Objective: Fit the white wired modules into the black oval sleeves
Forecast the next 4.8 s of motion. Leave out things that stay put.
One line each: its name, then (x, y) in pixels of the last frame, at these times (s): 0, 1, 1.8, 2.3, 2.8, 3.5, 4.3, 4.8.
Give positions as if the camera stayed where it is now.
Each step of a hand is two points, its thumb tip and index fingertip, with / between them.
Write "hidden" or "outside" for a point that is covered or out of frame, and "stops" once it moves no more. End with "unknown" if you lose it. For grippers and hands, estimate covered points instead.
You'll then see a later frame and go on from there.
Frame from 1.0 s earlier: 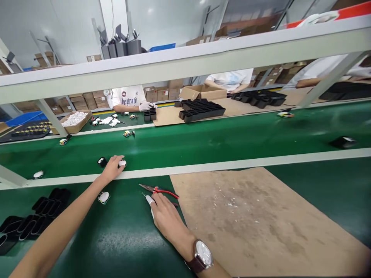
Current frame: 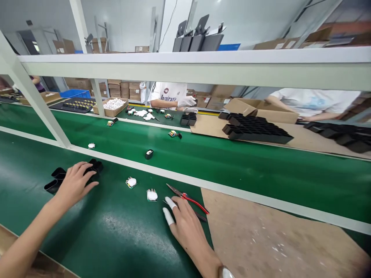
black oval sleeve: hidden (133, 212) (133, 212) (128, 210) (131, 206) (133, 207) (131, 202) (122, 204)
white wired module: (152, 195) (149, 206) (153, 205) (146, 201) (137, 204) (136, 204) (132, 200) (125, 201)
white wired module: (92, 146) (109, 148) (116, 178) stops
metal tweezers: (174, 207) (174, 207) (174, 207) (174, 207) (174, 207) (174, 207) (173, 207) (185, 213)
left hand: (98, 180)/(98, 175) (118, 146)/(110, 146) (130, 205)/(136, 183) (132, 223)/(142, 195) (131, 214)/(142, 190) (133, 217)/(144, 193) (134, 212)/(139, 212) (133, 211)/(136, 207)
right hand: (171, 208)/(167, 199) (151, 215)/(150, 208) (149, 216)/(151, 196) (153, 210)/(148, 196) (149, 217)/(144, 198) (146, 220)/(143, 198) (177, 210)/(170, 201) (138, 213)/(132, 203)

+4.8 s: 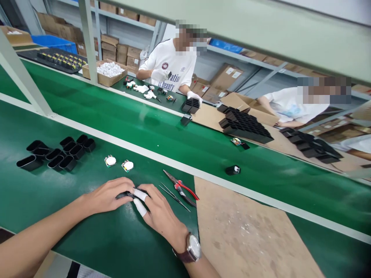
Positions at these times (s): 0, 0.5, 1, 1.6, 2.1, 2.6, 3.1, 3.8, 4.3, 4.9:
black oval sleeve: (125, 196) (139, 183) (145, 129) (203, 160) stops
black oval sleeve: (89, 144) (89, 144) (89, 144) (86, 146) (110, 162) (128, 182) (131, 189) (132, 191) stops
white wired module: (130, 195) hidden hidden (205, 157) stops
white wired module: (128, 165) (128, 165) (128, 165) (128, 165) (137, 184) (146, 188) (140, 194) stops
left hand: (131, 198)/(134, 194) (133, 181)/(129, 182) (127, 130)/(123, 129) (94, 152)/(88, 146) (111, 167)/(109, 169) (132, 198)/(134, 172) (130, 194)/(142, 173) (127, 195)/(143, 176) (129, 195)/(144, 176) (133, 199)/(144, 178)
right hand: (138, 202)/(132, 191) (158, 190)/(153, 179) (163, 196)/(152, 183) (143, 186)/(142, 176) (140, 186)/(136, 176) (152, 193)/(151, 181) (147, 202)/(148, 187) (146, 202)/(146, 185) (146, 202)/(146, 184) (147, 204)/(142, 196)

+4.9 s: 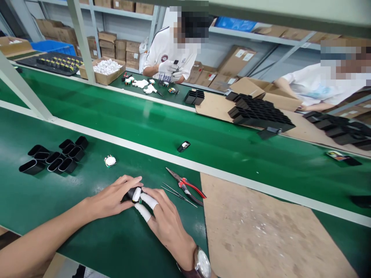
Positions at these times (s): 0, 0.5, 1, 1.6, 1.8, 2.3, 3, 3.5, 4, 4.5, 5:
black oval sleeve: (130, 195) (130, 192) (121, 198) (113, 198) (112, 197) (115, 201) (126, 202) (145, 188) (136, 133) (165, 143) (165, 143)
black oval sleeve: (82, 143) (82, 143) (82, 143) (82, 143) (82, 143) (82, 143) (82, 143) (82, 143) (82, 143) (82, 143) (87, 150)
white wired module: (137, 194) (131, 190) (128, 196) (121, 196) (119, 195) (120, 199) (128, 195) (134, 152) (137, 131) (166, 140) (166, 140)
metal tweezers: (180, 195) (180, 195) (150, 195) (146, 193) (144, 192) (147, 193) (150, 192) (157, 188) (162, 189) (166, 188) (167, 187)
left hand: (132, 200)/(143, 178) (130, 196)/(138, 172) (131, 197)/(137, 177) (131, 198)/(137, 177) (131, 198)/(137, 176) (131, 199)/(138, 193) (132, 192)/(133, 190) (129, 175)/(127, 174) (130, 131)/(126, 128) (155, 180)/(148, 182) (92, 142)/(92, 134)
right hand: (146, 205)/(140, 197) (153, 198)/(153, 184) (158, 205)/(150, 202) (153, 201)/(146, 205) (151, 201)/(145, 205) (157, 200)/(150, 201) (145, 197)/(142, 185) (165, 192)/(156, 186) (168, 194)/(161, 193) (171, 195)/(162, 189) (170, 187)/(164, 180)

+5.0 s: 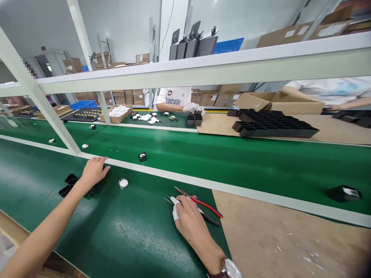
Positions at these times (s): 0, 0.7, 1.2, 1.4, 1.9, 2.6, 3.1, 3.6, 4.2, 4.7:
black oval sleeve: (106, 173) (116, 181) (136, 203) (135, 206) (136, 209) (139, 210) (139, 209) (141, 211) (138, 214) (144, 211)
white wired module: (123, 183) (130, 189) (151, 212) (151, 211) (150, 211) (143, 210) (143, 209) (143, 211) (141, 210) (143, 208)
metal tweezers: (173, 203) (179, 208) (179, 208) (174, 204) (186, 209) stops
left hand: (110, 167)/(110, 161) (118, 180)/(123, 174) (144, 210)/(144, 198) (142, 215)/(145, 200) (139, 220)/(143, 195) (137, 214)/(143, 195) (137, 212)/(143, 196) (139, 214)/(144, 198) (140, 219)/(145, 196) (142, 165)/(142, 154)
right hand: (177, 205)/(171, 198) (131, 192)/(129, 189) (162, 220)/(155, 204) (185, 214)/(175, 204) (155, 217)/(148, 204) (150, 218)/(142, 207) (152, 218)/(143, 206) (150, 217)/(144, 210) (143, 219)/(142, 210) (152, 218)/(146, 208)

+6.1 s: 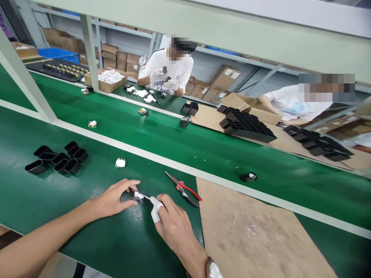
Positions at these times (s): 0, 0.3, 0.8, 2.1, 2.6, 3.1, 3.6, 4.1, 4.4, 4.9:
black oval sleeve: (134, 197) (132, 194) (134, 193) (146, 191) (137, 129) (162, 139) stops
black oval sleeve: (81, 156) (81, 156) (81, 156) (81, 156) (81, 156) (81, 156) (93, 160) (108, 164) (131, 182) (133, 184)
white wired module: (139, 197) (137, 195) (138, 193) hidden hidden (164, 136) stops
white wired module: (93, 124) (93, 124) (93, 124) (93, 124) (93, 124) (159, 146) (144, 191) (145, 193) (147, 192) (154, 189)
metal tweezers: (151, 199) (149, 198) (149, 197) (157, 188) (172, 184) (176, 186) (179, 193) stops
left hand: (135, 201)/(141, 183) (134, 201)/(141, 183) (134, 201)/(138, 185) (133, 186)/(132, 186) (126, 130)/(124, 130) (151, 149)/(155, 140) (104, 163)/(102, 157) (114, 170)/(108, 174) (139, 188)/(135, 186) (127, 187)/(142, 172)
right hand: (161, 208)/(154, 210) (159, 205)/(151, 209) (159, 205)/(150, 208) (161, 192)/(156, 183) (178, 195)/(168, 184) (182, 195)/(173, 182) (162, 199)/(159, 189) (148, 197)/(143, 184) (151, 198)/(151, 182) (159, 195)/(155, 184)

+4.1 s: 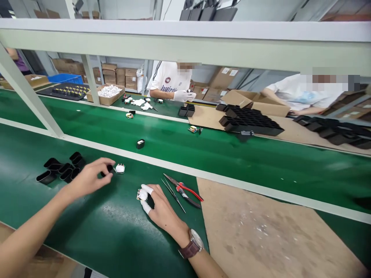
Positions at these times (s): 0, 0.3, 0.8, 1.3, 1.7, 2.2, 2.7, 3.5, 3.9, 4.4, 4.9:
black oval sleeve: (107, 169) (129, 185) (131, 187) (131, 187) (134, 193) (135, 194) (135, 194) (133, 199) (135, 196) (135, 202) (134, 202)
white wired module: (142, 195) (144, 194) (148, 189) (146, 190) (142, 193) (141, 193) (142, 193) (138, 196) (135, 195) (135, 201) (135, 201)
metal tweezers: (174, 195) (174, 195) (174, 195) (174, 195) (174, 195) (174, 195) (174, 195) (174, 195) (166, 186) (148, 203) (146, 201)
left hand: (111, 174)/(106, 178) (136, 190)/(132, 188) (125, 190)/(138, 174) (132, 194)/(135, 174) (133, 196)/(139, 177) (133, 196)/(141, 178) (134, 196)/(142, 177) (136, 204)/(141, 182) (136, 203)/(140, 179) (137, 214)/(141, 186) (138, 215)/(142, 186)
right hand: (145, 198)/(140, 185) (149, 199)/(147, 184) (154, 195)/(149, 184) (153, 196)/(150, 184) (148, 201)/(144, 188) (147, 201)/(144, 185) (147, 201)/(144, 186) (141, 205)/(140, 200) (157, 194)/(155, 185) (158, 209)/(152, 212) (159, 212)/(151, 217)

